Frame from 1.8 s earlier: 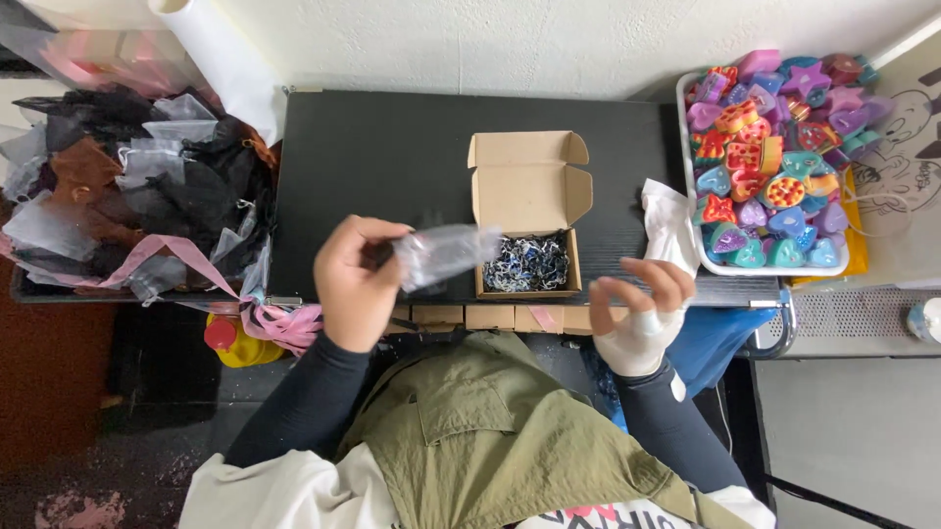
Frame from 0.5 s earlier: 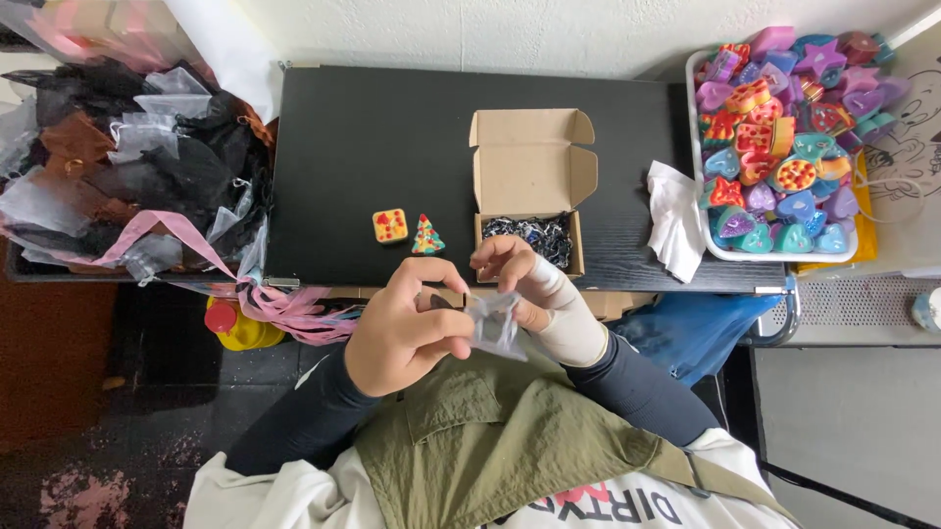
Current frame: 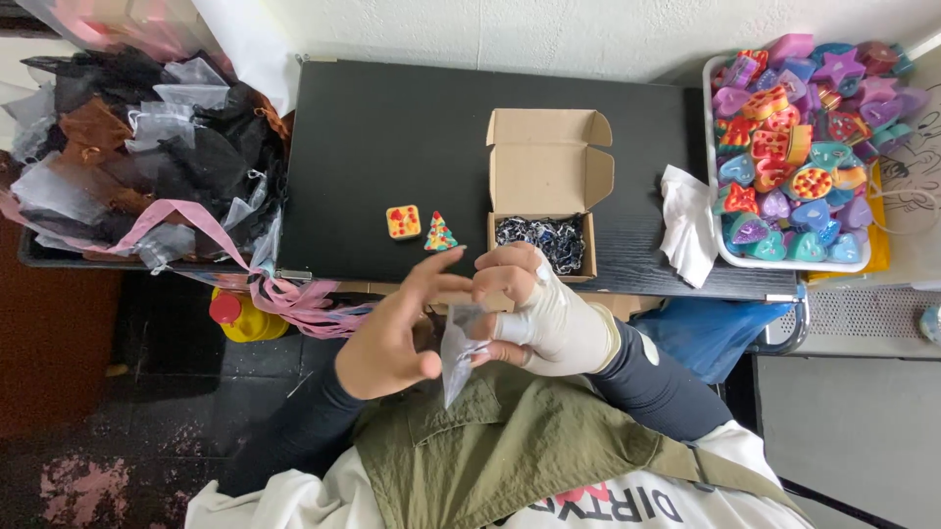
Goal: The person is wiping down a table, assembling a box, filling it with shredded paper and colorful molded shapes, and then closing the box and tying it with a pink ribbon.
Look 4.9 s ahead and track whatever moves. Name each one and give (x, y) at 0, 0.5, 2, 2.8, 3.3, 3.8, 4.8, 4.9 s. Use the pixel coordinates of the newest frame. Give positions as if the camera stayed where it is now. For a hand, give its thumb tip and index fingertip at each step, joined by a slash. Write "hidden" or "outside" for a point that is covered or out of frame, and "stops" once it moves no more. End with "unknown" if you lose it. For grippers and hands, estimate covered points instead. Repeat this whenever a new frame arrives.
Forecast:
sheer gray drawstring pouch: (460, 350) (407, 302) (484, 314) (505, 309) (525, 346) (513, 339) (597, 249) (592, 249)
colorful molded Christmas tree: (440, 234) hidden (510, 311) (505, 304) (529, 356) (508, 348) (588, 254) (586, 254)
left hand: (440, 345)/(454, 256) (425, 322)/(419, 288) (475, 333)/(471, 300) (529, 342)/(512, 296) (496, 328)/(527, 334) (474, 285)/(514, 274) (542, 299)/(525, 260) (530, 306)/(521, 276)
right hand: (475, 373)/(481, 339) (451, 271)/(424, 239) (505, 340)/(513, 295) (506, 356)/(519, 320) (540, 371)/(550, 345) (550, 339)/(548, 316) (599, 251)/(610, 225) (592, 248)/(603, 224)

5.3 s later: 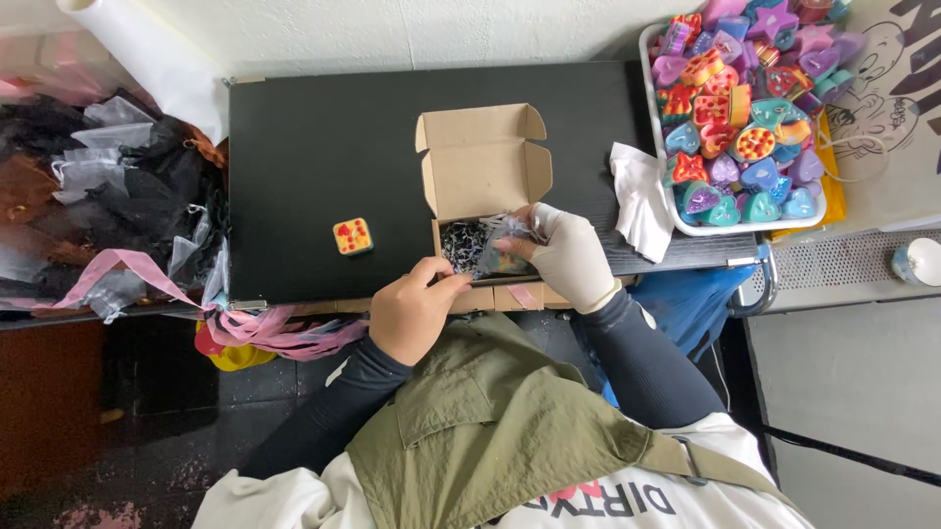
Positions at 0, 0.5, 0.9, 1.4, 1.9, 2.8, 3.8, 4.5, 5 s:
yellow molded square with red spots: (353, 237) (353, 237) (353, 237) (350, 233) (411, 260) (493, 296) (473, 318) (478, 303) (495, 361)
sheer black drawstring pouch: hidden hidden hidden hidden hidden hidden (427, 260) (441, 265) (448, 338)
left hand: (463, 288)/(468, 277) (461, 289)/(463, 280) (452, 293)/(437, 253) (360, 255)/(328, 213) (420, 276)/(386, 240) (480, 314)/(480, 269) (431, 259)/(380, 220) (429, 277)/(382, 254) (435, 285)/(473, 295)
right hand: (499, 246)/(509, 226) (501, 254)/(517, 215) (514, 261)/(540, 214) (517, 286)/(539, 270) (523, 270)/(542, 260) (491, 333)/(479, 262) (476, 360)/(463, 304) (480, 339)/(470, 282) (520, 393)/(479, 343)

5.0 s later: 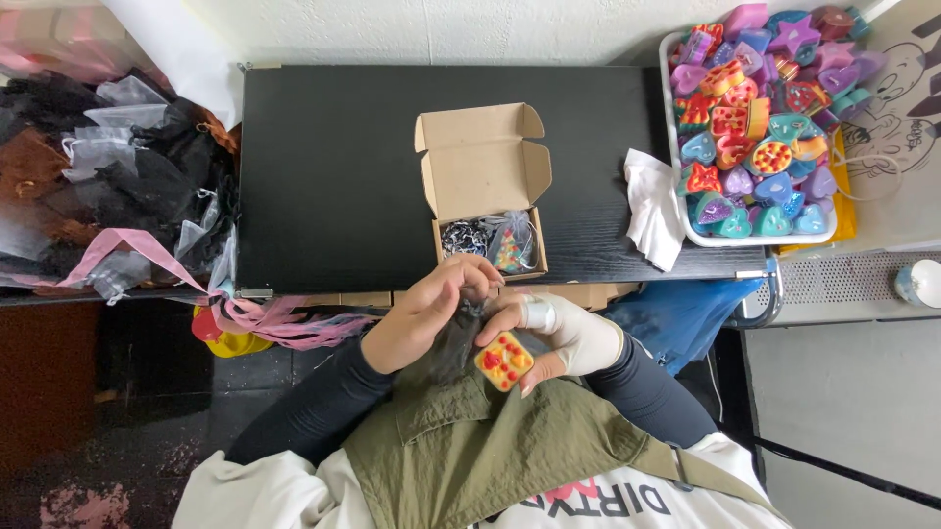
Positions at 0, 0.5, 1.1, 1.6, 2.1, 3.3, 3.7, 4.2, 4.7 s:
yellow molded square with red spots: (503, 360) (494, 350) (506, 316) (499, 307) (471, 301) (443, 297) (453, 295) (473, 264) (470, 261)
sheer black drawstring pouch: (456, 335) (462, 314) (466, 314) (480, 311) (469, 299) (448, 294) (459, 291) (470, 249) (466, 250)
left hand: (446, 281)/(483, 293) (473, 376)/(485, 247) (470, 326)/(494, 264) (484, 333)/(493, 275) (507, 322)/(487, 273) (425, 234)/(445, 235) (421, 225)/(440, 233) (454, 255)/(447, 256) (455, 256)/(446, 250)
right hand: (526, 394)/(487, 342) (502, 383)/(485, 335) (508, 362)/(496, 289) (503, 356)/(489, 270) (477, 343)/(493, 308) (498, 325)/(498, 299) (488, 330)/(494, 272) (468, 241)/(465, 221) (467, 242)/(476, 218)

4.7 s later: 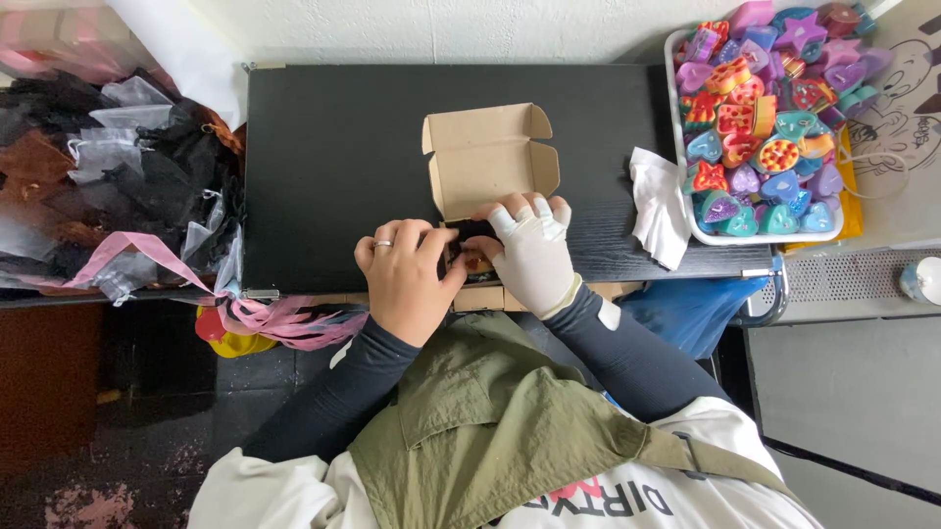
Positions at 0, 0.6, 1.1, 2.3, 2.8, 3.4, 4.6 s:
brown cardboard box: (494, 228) (501, 239) (502, 239) (491, 292) (505, 289) (495, 299) (495, 187)
long pink ribbon: (143, 240) (143, 240) (143, 240) (143, 240) (143, 240) (143, 240) (76, 258)
left hand: (458, 257)/(449, 250) (479, 316)/(456, 287) (478, 313)/(464, 275) (462, 318)/(450, 265) (482, 328)/(454, 242) (464, 317)/(459, 303) (206, 276)/(195, 284)
right hand: (470, 242)/(479, 218) (497, 302)/(500, 250) (587, 224)/(590, 181) (540, 363)/(546, 288) (556, 307)/(569, 230) (526, 332)/(541, 302) (487, 242)/(489, 197)

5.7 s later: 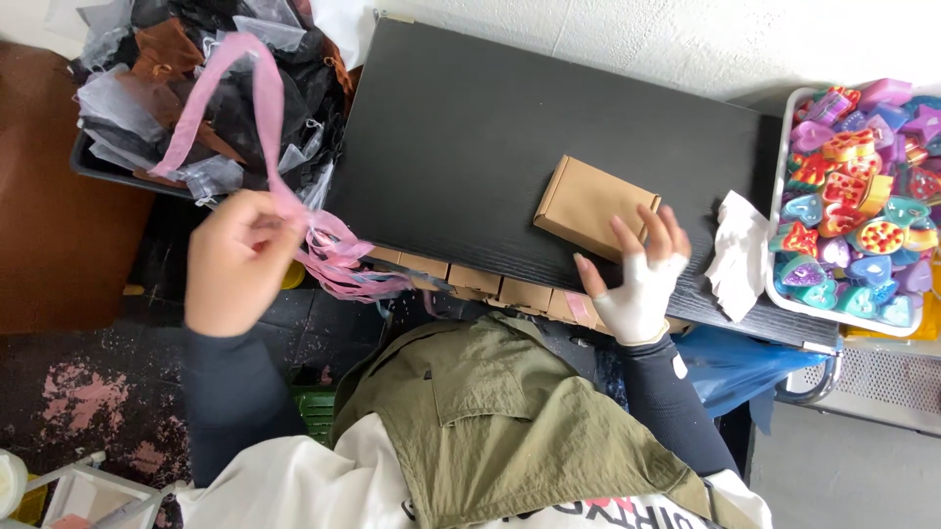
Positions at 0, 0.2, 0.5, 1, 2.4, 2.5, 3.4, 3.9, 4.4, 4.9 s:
brown cardboard box: (595, 209) (595, 209) (595, 209) (595, 209) (595, 209) (595, 209) (587, 214) (526, 241) (519, 266) (532, 262)
long pink ribbon: (262, 66) (313, 68) (621, 196) (493, 255) (626, 289) (631, 275) (557, 245) (642, 270) (627, 253) (625, 226)
left hand: (296, 216)/(285, 216) (427, 282)/(427, 277) (528, 313)/(528, 304) (403, 226)/(395, 213) (477, 238)/(471, 231) (467, 238)/(467, 212) (537, 269)/(542, 227) (517, 247)/(520, 218) (515, 266)/(495, 193) (533, 257)/(505, 197)
right hand: (579, 259)/(606, 219) (559, 291)/(571, 262) (508, 338)/(485, 299) (666, 357)/(670, 364) (784, 356)/(819, 372) (728, 346)/(756, 345) (592, 275)/(660, 196) (609, 273)/(648, 215) (608, 254)/(602, 270) (582, 260)/(590, 275)

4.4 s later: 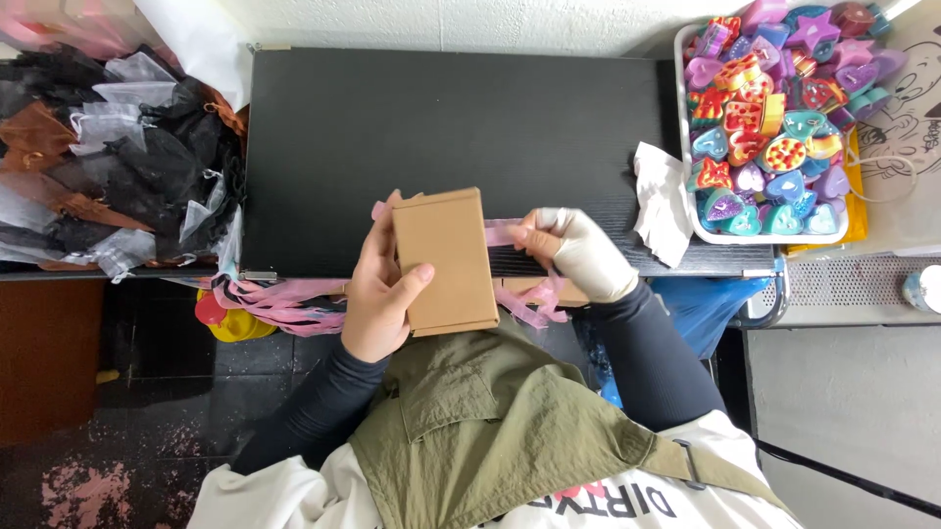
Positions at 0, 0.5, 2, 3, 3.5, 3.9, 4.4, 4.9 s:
brown cardboard box: (444, 262) (461, 252) (461, 228) (477, 240) (448, 240) (449, 240) (488, 235) (493, 238)
long pink ribbon: (503, 232) (503, 204) (400, 225) (522, 225) (534, 220) (536, 239) (537, 221) (451, 301)
left hand: (424, 267)/(390, 197) (452, 250)/(408, 197) (393, 241)/(375, 206) (502, 298)/(501, 176) (466, 308)/(503, 224) (466, 301)/(494, 231) (522, 254)/(535, 214) (521, 240)/(537, 202)
right hand: (520, 229)/(520, 245) (499, 241)/(513, 253) (469, 244)/(514, 261) (559, 215)/(534, 209) (595, 208)/(590, 208) (631, 260)/(653, 269) (492, 334)/(500, 331) (528, 258)/(527, 259)

